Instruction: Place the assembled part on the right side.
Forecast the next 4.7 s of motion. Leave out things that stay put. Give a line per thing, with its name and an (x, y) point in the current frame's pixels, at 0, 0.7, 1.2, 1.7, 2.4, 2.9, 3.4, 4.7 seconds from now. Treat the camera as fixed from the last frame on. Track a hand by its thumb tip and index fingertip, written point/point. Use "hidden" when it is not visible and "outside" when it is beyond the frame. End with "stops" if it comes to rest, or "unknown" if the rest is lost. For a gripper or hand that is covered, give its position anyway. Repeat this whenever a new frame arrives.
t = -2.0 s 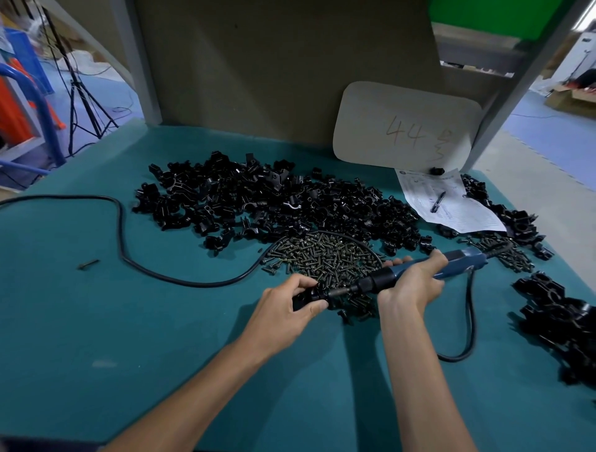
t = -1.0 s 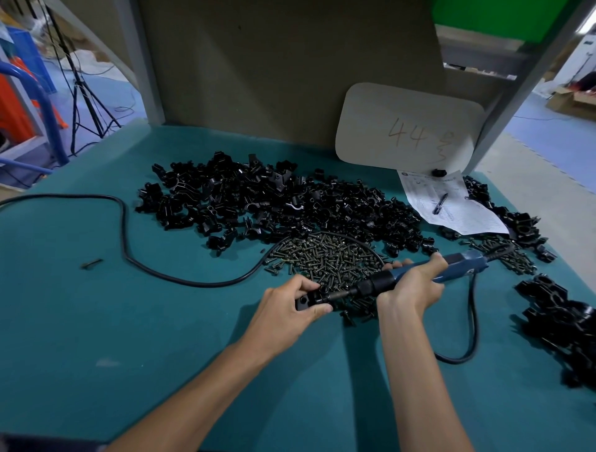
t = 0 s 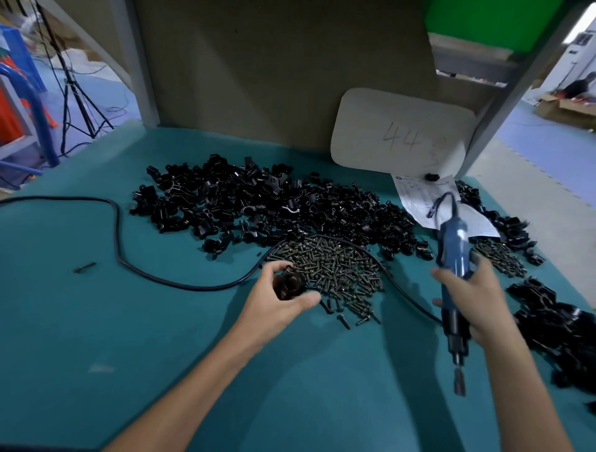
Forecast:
blue electric screwdriver: (454, 284) (443, 313) stops
black clamp assembly: (290, 284) (296, 300) (299, 301) (302, 299) (295, 297) (296, 297) (298, 299) (295, 294)
small dark screw: hidden hidden hidden hidden (325, 307) (326, 295) (315, 290) (310, 291)
left hand: (317, 292)/(295, 265) (324, 295)/(315, 287) (305, 282)/(302, 295) (325, 304)/(320, 282) (317, 300)/(314, 285) (319, 298)/(313, 282) (319, 302)/(317, 281) (305, 297)/(293, 288)
right hand: (430, 272)/(453, 257) (347, 316)/(338, 304) (326, 311)/(322, 295) (333, 312)/(325, 301) (328, 322)/(328, 319) (334, 299)/(331, 304) (322, 293)/(314, 291) (313, 286)/(312, 294)

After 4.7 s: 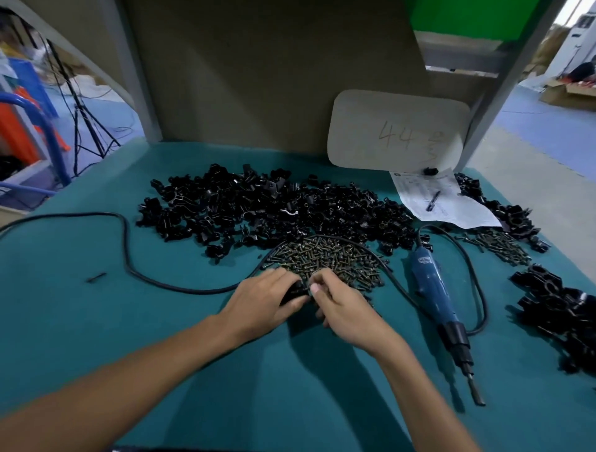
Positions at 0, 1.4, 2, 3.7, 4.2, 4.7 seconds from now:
blue electric screwdriver: (440, 304) (440, 304) (440, 304) (389, 274) (389, 271) (389, 269)
left hand: (304, 295)/(293, 287) (305, 295)/(297, 286) (305, 294)/(297, 280) (310, 302)/(293, 300) (310, 300)/(293, 299) (312, 307)/(289, 290)
right hand: (311, 284)/(310, 291) (311, 289)/(309, 291) (362, 263)/(372, 264) (417, 254)/(400, 261) unknown

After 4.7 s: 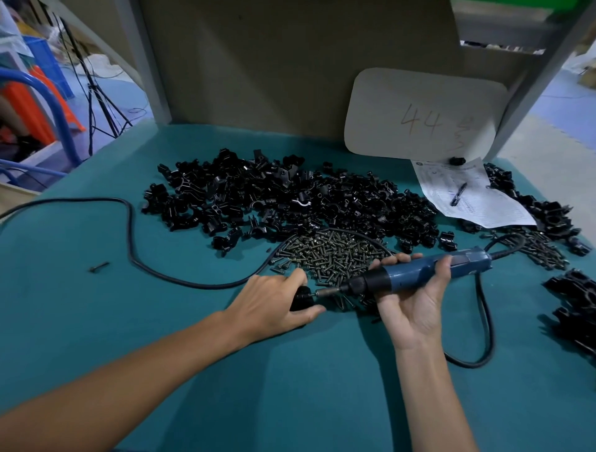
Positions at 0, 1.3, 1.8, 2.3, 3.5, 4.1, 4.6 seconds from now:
blue electric screwdriver: (412, 274) hidden (403, 273) (403, 274) (406, 282) (405, 280) (399, 273)

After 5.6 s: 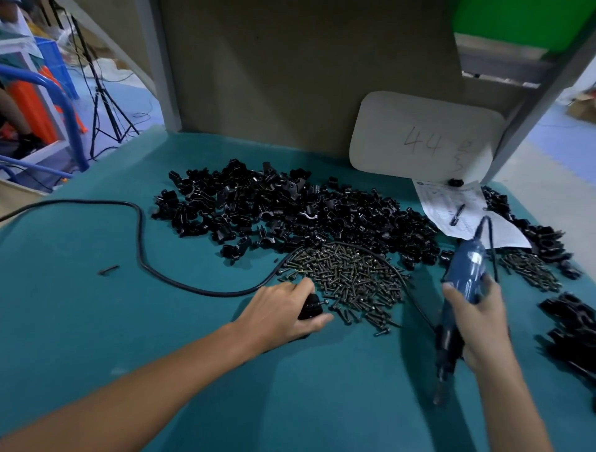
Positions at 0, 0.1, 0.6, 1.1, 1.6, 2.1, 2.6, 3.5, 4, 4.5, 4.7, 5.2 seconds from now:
blue electric screwdriver: (458, 303) (460, 317) (458, 328) (458, 328) (458, 328) (458, 328) (458, 318) (474, 294) (423, 289) (415, 282) (412, 278) (410, 289)
right hand: (445, 280)/(477, 269) (443, 301)/(475, 287) (330, 296)/(323, 288) (334, 300)/(330, 286) (331, 302)/(328, 292) (334, 300)/(337, 320) (426, 300)/(463, 288) (470, 272)/(467, 267) (454, 261)/(434, 269) (442, 260)/(425, 261) (438, 254)/(413, 256) (430, 265)/(412, 271)

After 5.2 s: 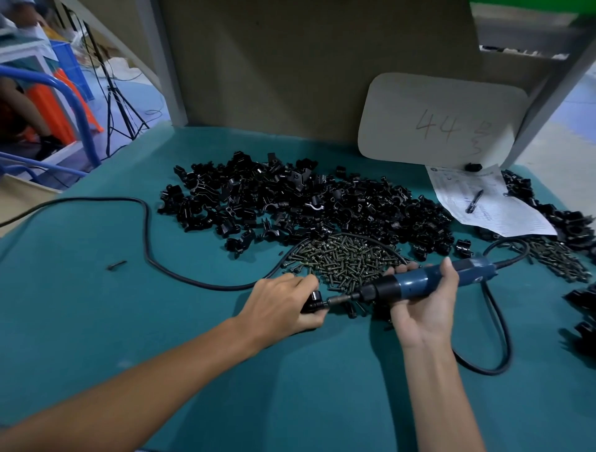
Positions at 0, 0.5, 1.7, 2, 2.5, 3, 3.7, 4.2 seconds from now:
blue electric screwdriver: (419, 281) (417, 279) (420, 277) (420, 277) (417, 279) (417, 277) (484, 310) (476, 325)
small dark screw: (325, 302) (323, 300) (325, 299) (324, 300) (325, 301) (325, 299) (329, 295) (332, 293)
right hand: (442, 256)/(423, 262) (444, 255)/(426, 260) (424, 259)/(435, 256) (444, 255)/(430, 252) (442, 259)/(435, 259) (423, 262)/(434, 259) (470, 286)/(508, 286) (339, 285)/(332, 277)

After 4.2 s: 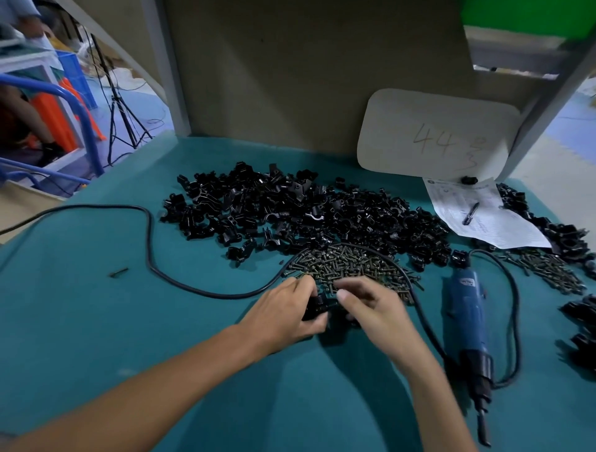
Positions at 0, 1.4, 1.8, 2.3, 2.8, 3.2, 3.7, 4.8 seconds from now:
blue electric screwdriver: (471, 336) (471, 336) (471, 336) (471, 336) (471, 336) (471, 336) (485, 313) (422, 289)
small dark screw: (332, 302) (335, 300) (334, 300) (331, 299) hidden hidden hidden (323, 312)
right hand: (339, 294)/(333, 286) (338, 300)/(336, 286) (337, 301)/(336, 286) (331, 297)/(334, 288) (334, 293)/(326, 283) (340, 285)/(337, 283) (461, 302)/(470, 296) (435, 261)/(425, 272)

